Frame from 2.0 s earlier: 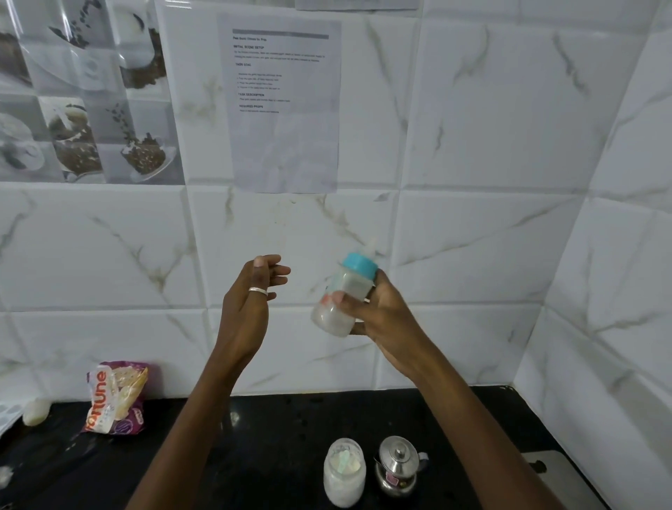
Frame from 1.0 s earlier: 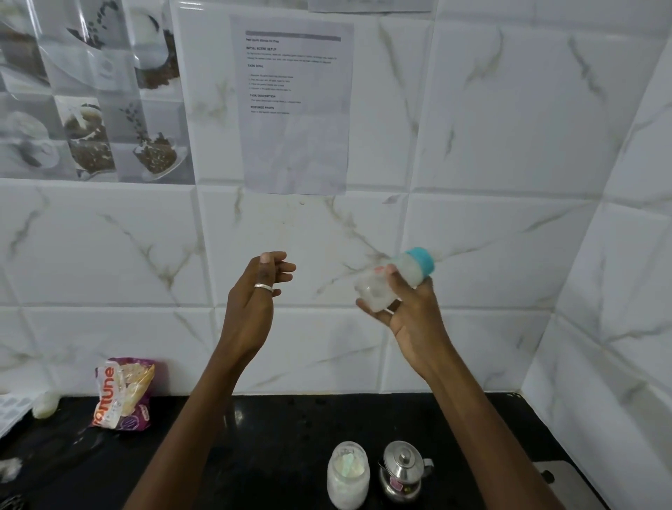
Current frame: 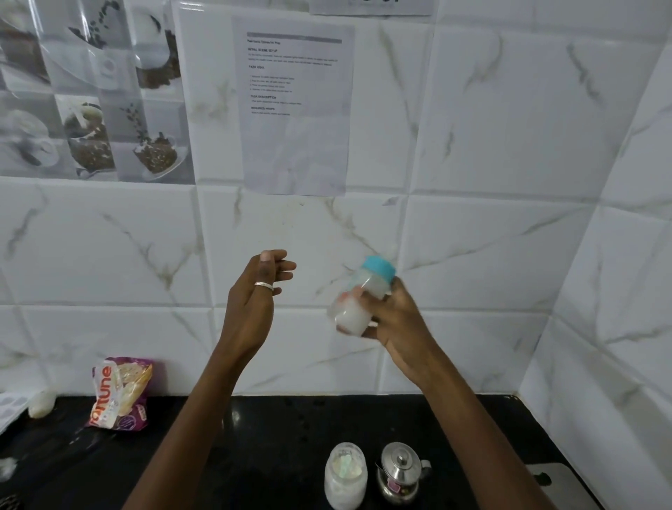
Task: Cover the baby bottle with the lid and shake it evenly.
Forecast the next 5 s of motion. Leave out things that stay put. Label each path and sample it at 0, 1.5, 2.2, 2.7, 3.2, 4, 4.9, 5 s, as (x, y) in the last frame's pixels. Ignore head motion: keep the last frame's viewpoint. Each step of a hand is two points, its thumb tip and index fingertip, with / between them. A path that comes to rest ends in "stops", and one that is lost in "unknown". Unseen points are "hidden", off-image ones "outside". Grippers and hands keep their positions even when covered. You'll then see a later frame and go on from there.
baby bottle with blue collar: (362, 297) (387, 276) (378, 283) (356, 300) (371, 293) (387, 283) (363, 305) (395, 286)
right hand: (353, 289)/(362, 275) (373, 270)/(377, 261) (363, 276)/(373, 263) (349, 289)/(359, 274) (360, 283)/(368, 272) (371, 277)/(380, 265) (363, 294)/(367, 275) (386, 277)/(387, 268)

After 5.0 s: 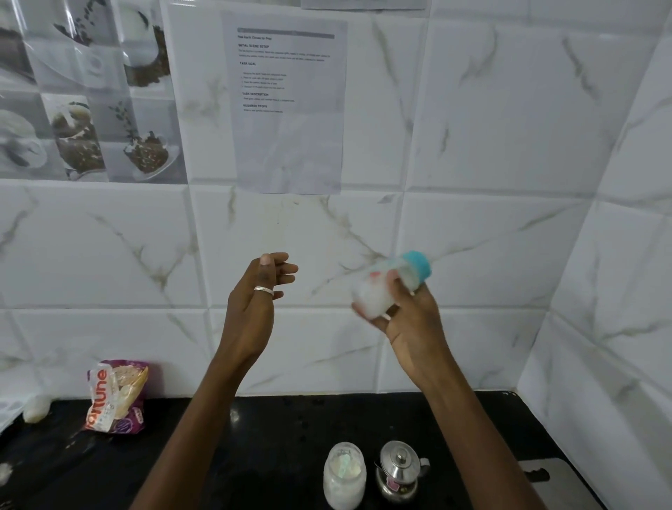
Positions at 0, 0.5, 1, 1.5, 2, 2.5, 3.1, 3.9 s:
baby bottle with blue collar: (391, 285) (378, 297) (361, 301) (354, 303) (351, 317) (314, 356) (281, 421) (267, 480)
left hand: (260, 256)/(289, 257) (257, 256)/(286, 259) (255, 258)/(284, 259) (244, 260)/(274, 262) (221, 280)/(253, 280) (204, 306)/(235, 304) (282, 441)/(279, 391) (259, 504)/(263, 461)
right hand: (382, 277)/(383, 266) (369, 288)/(375, 271) (363, 289)/(365, 273) (349, 293)/(355, 276) (339, 306)/(348, 297) (299, 356)/(316, 332) (270, 445)/(287, 396) (261, 501)/(270, 462)

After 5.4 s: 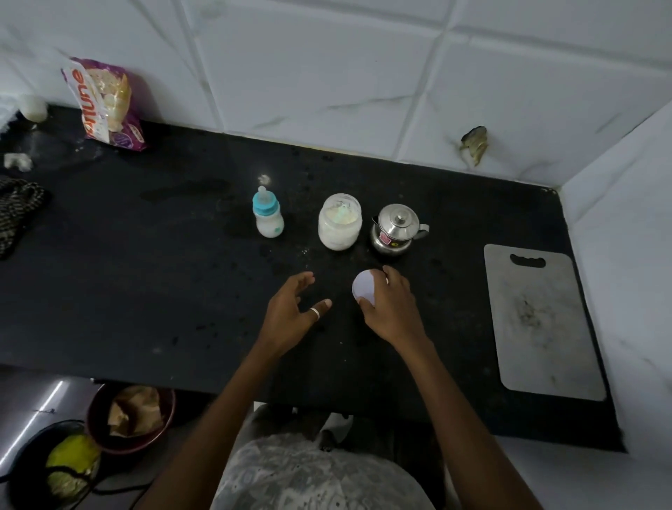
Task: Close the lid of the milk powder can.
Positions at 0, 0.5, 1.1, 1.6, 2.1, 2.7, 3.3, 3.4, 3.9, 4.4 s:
clear milk powder jar: (339, 223) (339, 223) (340, 223) (342, 215) (339, 195) (325, 199) (332, 210) (329, 209) (319, 206) (324, 208)
round lavender jar lid: (366, 287) (365, 287) (376, 252) (371, 224) (357, 166) (334, 173) (333, 188) (332, 189) (326, 185) (324, 175)
left hand: (328, 304)/(310, 273) (334, 303)/(312, 272) (352, 253)/(314, 200) (354, 239)/(342, 197) (342, 235)/(347, 173) (342, 231)/(337, 156) (325, 231)/(326, 210) (334, 242)/(326, 174) (336, 243)/(335, 161) (339, 247)/(329, 165)
right hand: (361, 299)/(372, 271) (365, 311)/(355, 272) (364, 270)/(376, 225) (357, 244)/(372, 196) (368, 195)/(325, 136) (338, 200)/(296, 140) (346, 215)/(291, 152) (341, 213)/(295, 153) (318, 218)/(292, 131) (290, 184)/(324, 130)

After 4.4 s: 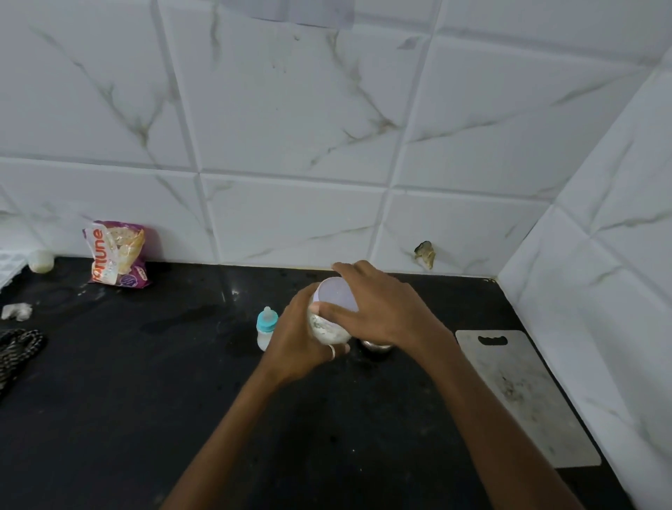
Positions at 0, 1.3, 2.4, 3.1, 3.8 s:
clear milk powder jar: (331, 319) (333, 290) (340, 272) (332, 315) (330, 325)
round lavender jar lid: (337, 295) (335, 261) (342, 247) (332, 306) (330, 319)
left hand: (350, 348)/(333, 286) (346, 318)/(333, 259) (359, 298)/(329, 239) (338, 336)/(324, 298) (337, 343)/(320, 308)
right hand: (316, 305)/(330, 264) (319, 275)/(348, 225) (316, 276)/(354, 212) (316, 331)/(338, 297) (316, 341)/(340, 309)

